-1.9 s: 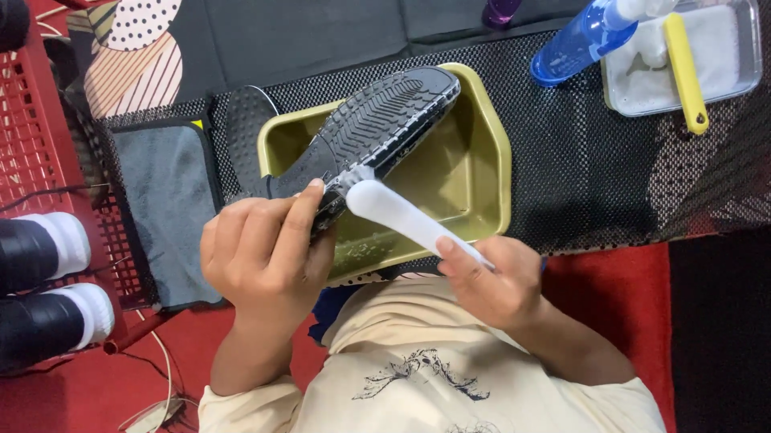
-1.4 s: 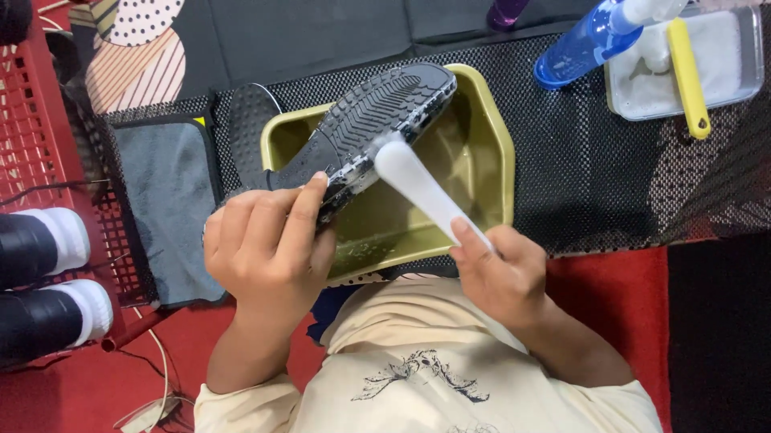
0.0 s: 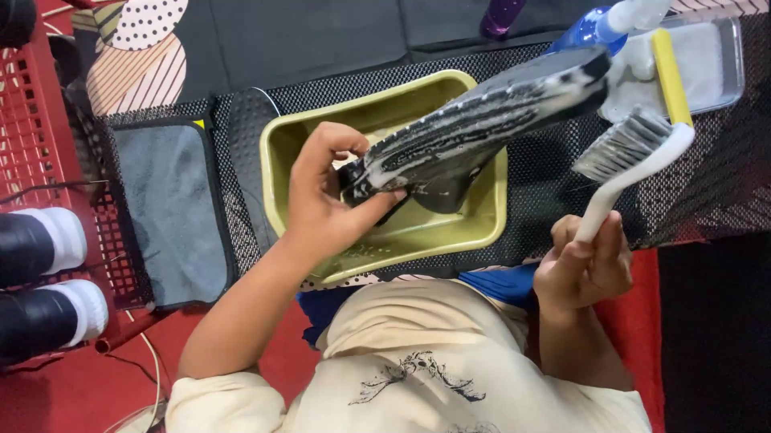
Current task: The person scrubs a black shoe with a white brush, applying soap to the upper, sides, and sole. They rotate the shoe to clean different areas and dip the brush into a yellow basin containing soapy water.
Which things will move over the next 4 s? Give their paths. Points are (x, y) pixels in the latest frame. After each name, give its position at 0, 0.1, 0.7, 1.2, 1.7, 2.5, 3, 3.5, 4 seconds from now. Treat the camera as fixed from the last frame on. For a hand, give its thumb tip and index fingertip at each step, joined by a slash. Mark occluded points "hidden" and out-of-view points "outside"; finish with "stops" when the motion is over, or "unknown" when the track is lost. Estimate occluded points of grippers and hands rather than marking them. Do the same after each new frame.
black shoe: (470, 132) (462, 132) (451, 129) (363, 186) (339, 181) (344, 188) (354, 191) (359, 189) (360, 188)
white scrub brush: (620, 178) (611, 177) (596, 116) (575, 140) (428, 212) (403, 219) (441, 180) (465, 138) (458, 136)
left hand: (396, 182)/(365, 157) (401, 186)/(367, 159) (415, 201)/(384, 167) (363, 242)/(283, 170) (317, 214)/(285, 196) (308, 246)/(274, 249) (308, 251)/(280, 254) (311, 250)/(280, 257) (317, 254)/(281, 258)
right hand: (583, 247)/(612, 214) (569, 243)/(602, 219) (583, 195)/(586, 133) (499, 228)/(535, 178) (465, 261)/(454, 228) (452, 255)/(439, 238) (482, 223)/(473, 208) (498, 184)/(486, 153) (486, 190)/(478, 155)

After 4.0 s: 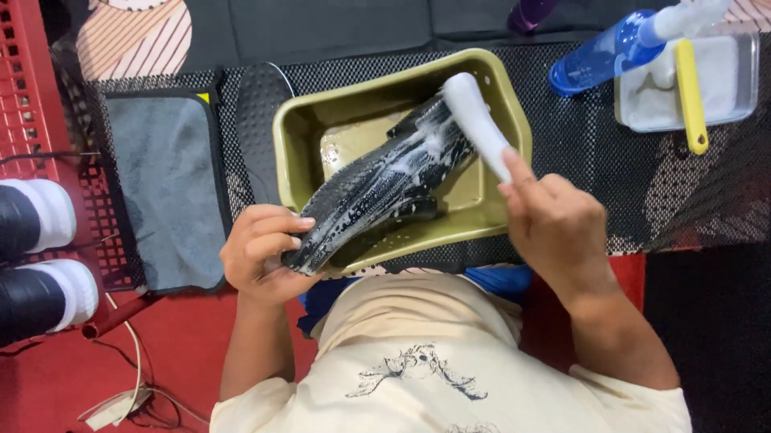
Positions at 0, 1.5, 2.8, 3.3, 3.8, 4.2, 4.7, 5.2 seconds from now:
black shoe: (383, 180) (380, 187) (376, 185) (376, 186) (377, 189) (367, 189) (360, 196) (371, 189)
white scrub brush: (484, 132) (478, 142) (449, 209) (443, 200) (495, 137) (420, 217) (439, 186) (403, 256)
left hand: (335, 247)/(298, 249) (344, 252)/(302, 252) (333, 264)/(294, 246) (333, 262)/(293, 245) (337, 274)/(303, 248) (330, 255)/(302, 241) (337, 246)/(309, 249) (343, 238)/(311, 242)
right hand: (510, 189)/(503, 153) (502, 201)/(488, 160) (489, 257)/(481, 220) (483, 246)/(475, 208) (527, 186)/(520, 147) (464, 263)/(451, 234) (479, 234)/(456, 207) (451, 290)/(419, 266)

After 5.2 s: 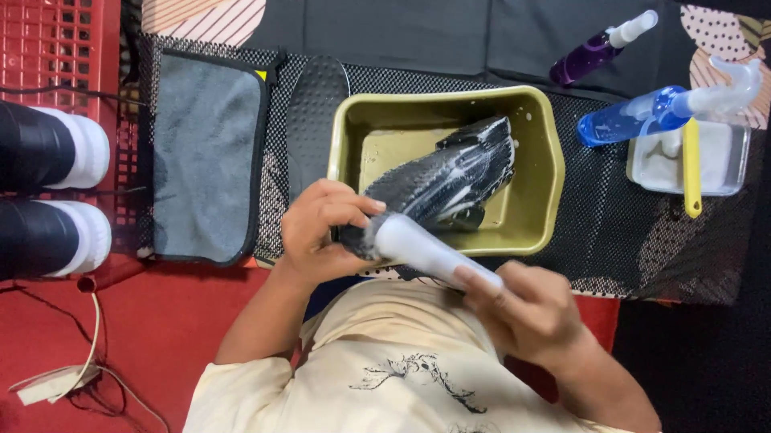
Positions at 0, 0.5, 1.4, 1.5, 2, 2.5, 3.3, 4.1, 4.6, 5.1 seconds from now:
black shoe: (434, 189) (440, 189) (474, 214) (499, 207) (520, 202) (516, 202) (439, 204) (393, 192) (405, 194) (478, 195)
white scrub brush: (440, 259) (454, 252) (579, 261) (566, 281) (617, 251) (608, 241) (579, 204) (498, 174) (524, 184) (651, 190)
left hand: (396, 230)/(367, 228) (404, 231)/(379, 213) (490, 239)/(486, 197) (517, 240)/(515, 191) (535, 230)/(541, 188) (531, 220)/(538, 188) (380, 228)/(379, 215) (332, 245)/(297, 232) (376, 235)/(341, 191) (391, 237)/(362, 196)
right hand: (480, 298)/(456, 270) (488, 294)/(482, 266) (591, 298)/(603, 283) (577, 317)/(586, 301) (634, 285)/(645, 268) (623, 262)/(641, 265) (599, 257)/(607, 223) (510, 223)/(513, 189) (547, 234)/(544, 198) (636, 260)/(648, 212)

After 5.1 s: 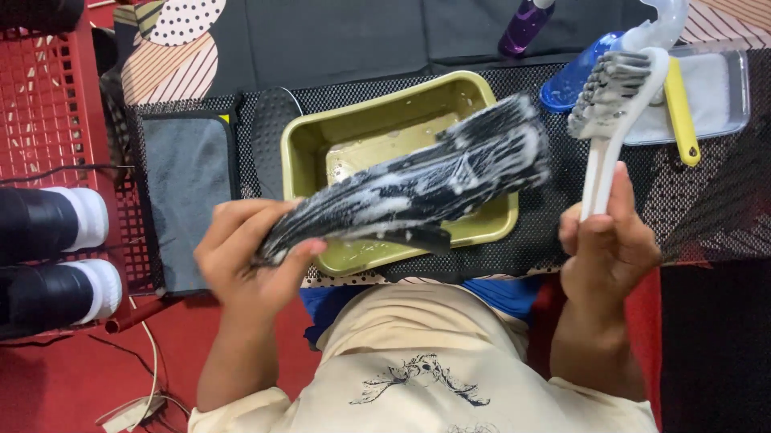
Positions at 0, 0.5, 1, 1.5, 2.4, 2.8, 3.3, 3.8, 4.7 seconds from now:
black shoe: (410, 186) (445, 165) (474, 153) (469, 150) (447, 204) (441, 189) (423, 213) (428, 210) (375, 151)
white scrub brush: (606, 144) (584, 152) (604, 160) (589, 160) (593, 244) (519, 272) (562, 263) (484, 295) (637, 310)
left hand: (324, 243)/(295, 209) (359, 208)/(349, 176) (512, 219)/(494, 106) (479, 189)/(489, 115) (422, 200)/(444, 185) (378, 206)/(431, 184) (375, 214)/(415, 214) (390, 200)/(430, 204) (405, 208)/(404, 205)
right hand: (599, 223)/(614, 168) (577, 223)/(595, 169) (586, 226)/(599, 185) (602, 217)/(607, 183) (617, 275)/(627, 245) (570, 307)/(541, 265) (630, 277)/(593, 262) (494, 330)/(497, 281) (690, 320)/(687, 317)

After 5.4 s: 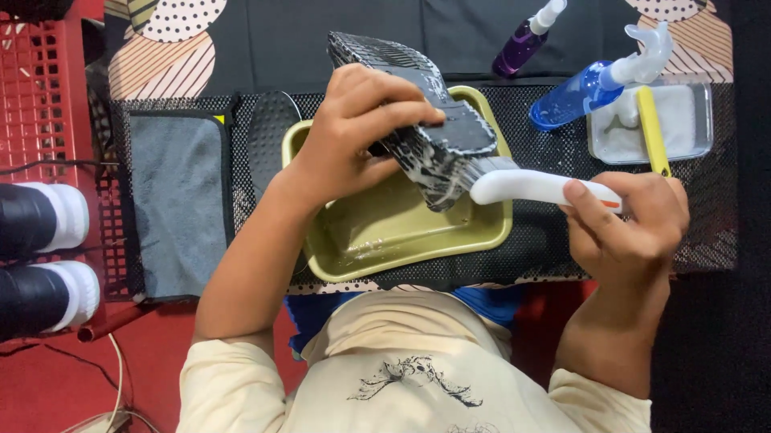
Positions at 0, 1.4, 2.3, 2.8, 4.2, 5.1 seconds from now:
white scrub brush: (545, 188) (475, 186) (562, 179) (521, 186) (477, 233) (485, 232)
left hand: (415, 128)/(438, 119) (428, 132)/(441, 112) (398, 112)/(407, 102) (388, 120)/(420, 112) (411, 132)/(450, 138) (402, 127)/(435, 132)
right hand: (582, 186)/(565, 187) (541, 207)/(491, 185) (598, 203)/(581, 180) (575, 195)/(550, 187) (520, 245)/(493, 239) (524, 235)/(509, 236)

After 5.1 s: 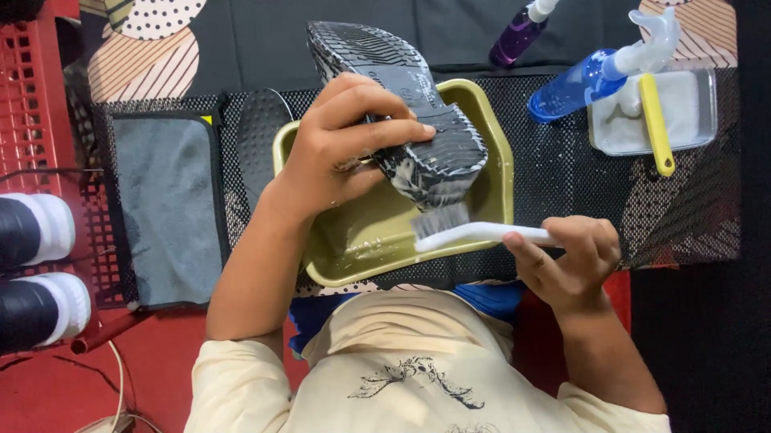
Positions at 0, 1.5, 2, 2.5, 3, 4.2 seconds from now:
black shoe: (404, 118) (380, 122) (361, 119) (340, 110) (323, 106) (371, 118)
white scrub brush: (484, 231) (491, 189) (473, 144) (441, 121) (416, 120) (459, 189)
left hand: (394, 128)/(429, 133) (368, 116)/(353, 96) (339, 90)/(331, 83) (292, 73)/(301, 73) (274, 67)/(280, 55) (385, 116)/(377, 104)
right hand: (524, 233)/(508, 235) (522, 192)/(521, 189) (499, 147)/(507, 139) (459, 129)/(471, 112) (437, 134)/(440, 117) (493, 185)/(482, 182)

